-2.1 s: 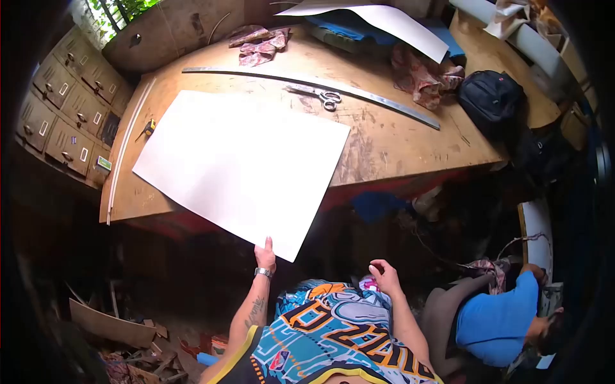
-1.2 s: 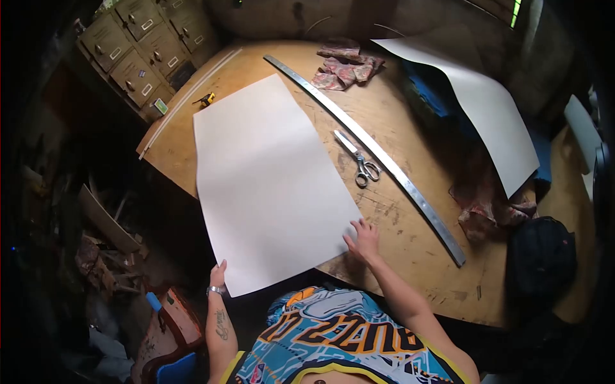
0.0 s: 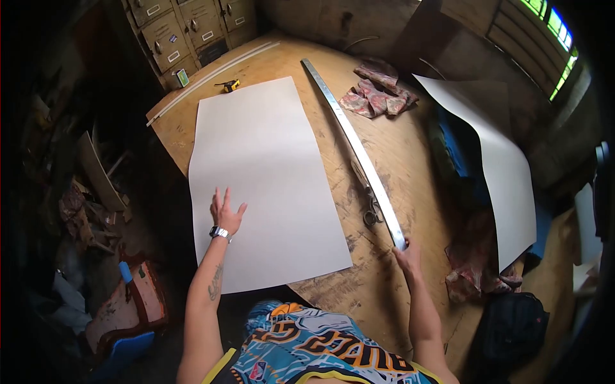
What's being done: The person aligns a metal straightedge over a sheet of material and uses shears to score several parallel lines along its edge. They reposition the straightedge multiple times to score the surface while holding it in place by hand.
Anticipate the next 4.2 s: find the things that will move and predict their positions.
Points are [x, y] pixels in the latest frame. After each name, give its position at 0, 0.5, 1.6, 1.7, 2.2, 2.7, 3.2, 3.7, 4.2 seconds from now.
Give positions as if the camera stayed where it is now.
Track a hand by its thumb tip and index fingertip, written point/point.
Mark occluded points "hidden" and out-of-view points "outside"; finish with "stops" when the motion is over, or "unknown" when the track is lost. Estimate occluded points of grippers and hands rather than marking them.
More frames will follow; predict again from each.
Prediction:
long metal straightedge: [356, 144] [300, 154] [309, 168] stops
large metal shears: [368, 197] [368, 197] [365, 196] [349, 206] [363, 224] [381, 226] [432, 256] [388, 285] [362, 310]
left hand: [245, 206]/[228, 188] [301, 140]/[286, 127] [355, 192]/[349, 189] [357, 192]/[360, 200] [375, 204]/[371, 217] [382, 222]/[387, 231] [344, 214]/[347, 212] [309, 144]/[295, 130] [309, 138]/[299, 124]
right hand: [395, 248]/[403, 239] [329, 276]/[344, 262] [367, 207]/[371, 197] [357, 217]/[360, 207] [366, 248]/[364, 248] [409, 244]/[404, 229] [436, 246]/[433, 243] [379, 295]/[388, 281] [346, 311]/[363, 308]

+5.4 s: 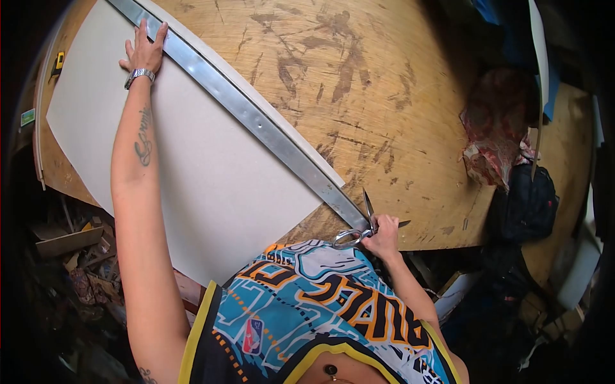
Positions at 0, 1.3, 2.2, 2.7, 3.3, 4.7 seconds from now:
long metal straightedge: [226, 94] [228, 95] [214, 78] [198, 58] [173, 23] [199, 55]
large metal shears: [371, 225] [370, 228] [386, 227] [336, 24] hidden [272, 122]
left hand: [167, 27]/[142, 20] [166, 28]/[141, 21] [166, 31]/[143, 21] [160, 44]/[134, 15] [159, 40]/[134, 16] [161, 45]/[135, 14]
right hand: [360, 232]/[373, 225] [360, 235]/[369, 222] [373, 228]/[383, 213] [329, 34]/[326, 24] unknown

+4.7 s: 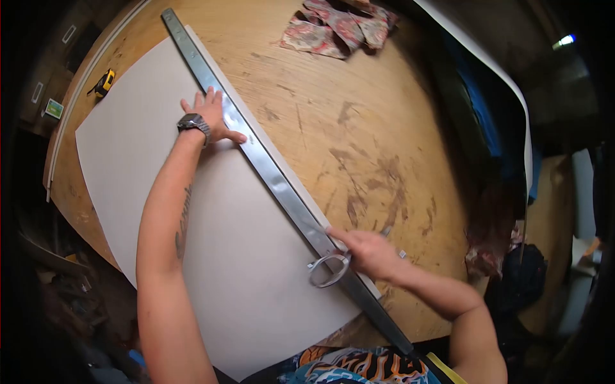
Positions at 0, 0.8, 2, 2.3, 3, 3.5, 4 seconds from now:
long metal straightedge: [262, 163] [291, 200] [322, 246] [289, 215] [286, 211] [306, 232] [308, 233]
large metal shears: [354, 254] [348, 203] [409, 332] [393, 337] [394, 333] stops
left hand: [242, 145]/[216, 92] [294, 224]/[260, 161] [292, 211]/[256, 165] [283, 184]/[242, 160] [282, 175]/[238, 144] [267, 166]/[234, 139] [268, 166]/[236, 138]
right hand: [349, 252]/[329, 230] [349, 205]/[332, 183] [398, 340]/[405, 319] [386, 345]/[400, 325] [384, 343]/[397, 320] stops

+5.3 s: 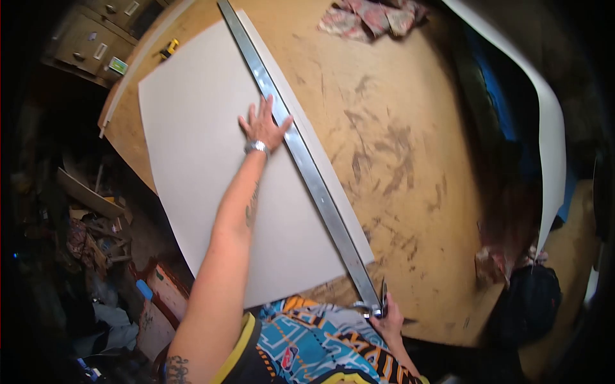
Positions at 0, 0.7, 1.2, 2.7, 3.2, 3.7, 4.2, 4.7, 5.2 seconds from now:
long metal straightedge: [298, 146] [312, 173] [306, 168] [270, 87] [276, 105] [301, 152] [319, 184] [311, 170] [318, 186]
large metal shears: [382, 307] [382, 309] [407, 299] hidden [320, 109] [353, 259] [355, 277] [347, 173] [383, 252]
left hand: [291, 118]/[267, 95] [292, 121]/[272, 94] [284, 127]/[268, 89] [282, 122]/[270, 87] [284, 126]/[265, 82] [282, 128]/[266, 83] [328, 221]/[310, 167] stops
right hand: [371, 317]/[388, 294] [371, 317]/[388, 293] [390, 302]/[413, 282] [249, 18]/[247, 18] [317, 111]/[314, 106] [348, 263]/[338, 244] [348, 279]/[343, 262] [348, 179]/[336, 161] [379, 252]/[369, 239]

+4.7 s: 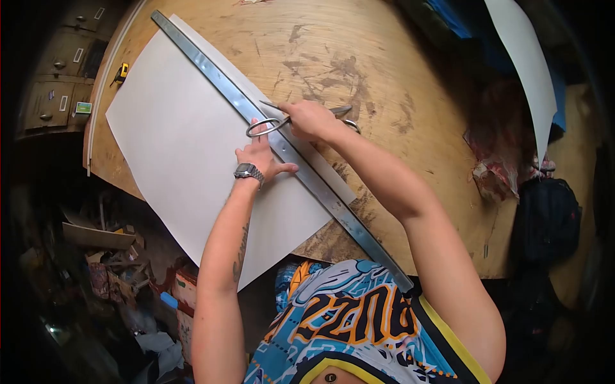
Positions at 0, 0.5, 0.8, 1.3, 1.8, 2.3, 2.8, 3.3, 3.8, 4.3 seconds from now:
long metal straightedge: [261, 125] [274, 138] [282, 147] [257, 138] [235, 105] [233, 99] [237, 99] [238, 99] [257, 114] [254, 113]
large metal shears: [296, 116] [359, 186] [397, 235] [384, 264] [375, 245] [379, 233] [383, 229] [382, 228] [382, 227] [373, 213]
left hand: [295, 173]/[259, 124] [295, 170]/[259, 123] [296, 169]/[260, 122] [276, 147]/[242, 125] [255, 110]/[220, 94] [250, 104]/[217, 91] [256, 104]/[218, 90] [254, 100]/[217, 88] unknown
right hand: [298, 121]/[282, 108] [354, 187]/[340, 176] [390, 240]/[381, 221] [374, 274]/[390, 249] [365, 258]/[377, 227] [368, 248]/[379, 214] [374, 242]/[382, 209] [373, 240]/[382, 207] [372, 240]/[381, 205] [362, 226]/[371, 188]

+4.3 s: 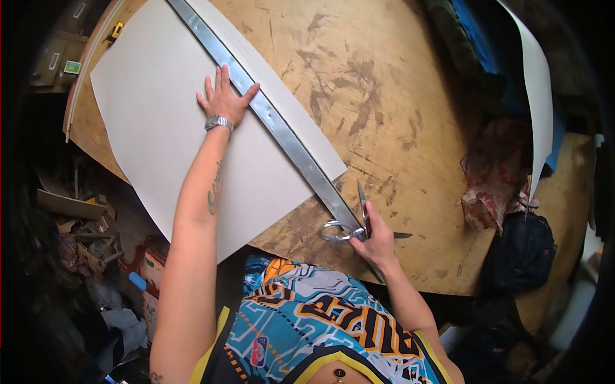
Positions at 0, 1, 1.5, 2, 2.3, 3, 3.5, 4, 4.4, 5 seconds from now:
long metal straightedge: [258, 102] [209, 42] [205, 38] [207, 38] [207, 39] [204, 34] [193, 21] [195, 23] [197, 25] [210, 43]
large metal shears: [366, 227] [295, 163] [294, 166] [295, 165] [295, 164] outside outside outside outside [263, 124]
left hand: [260, 89]/[224, 67] [198, 35]/[182, 9] [194, 7]/[170, 8] [193, 8]/[173, 6] [195, 8]/[174, 4] [189, 27]/[175, 4] [187, 26]/[175, 6] unknown
right hand: [352, 237]/[368, 202] [296, 172]/[278, 137] [295, 177]/[280, 143] [294, 179]/[280, 141] [293, 179]/[280, 141] outside outside unknown

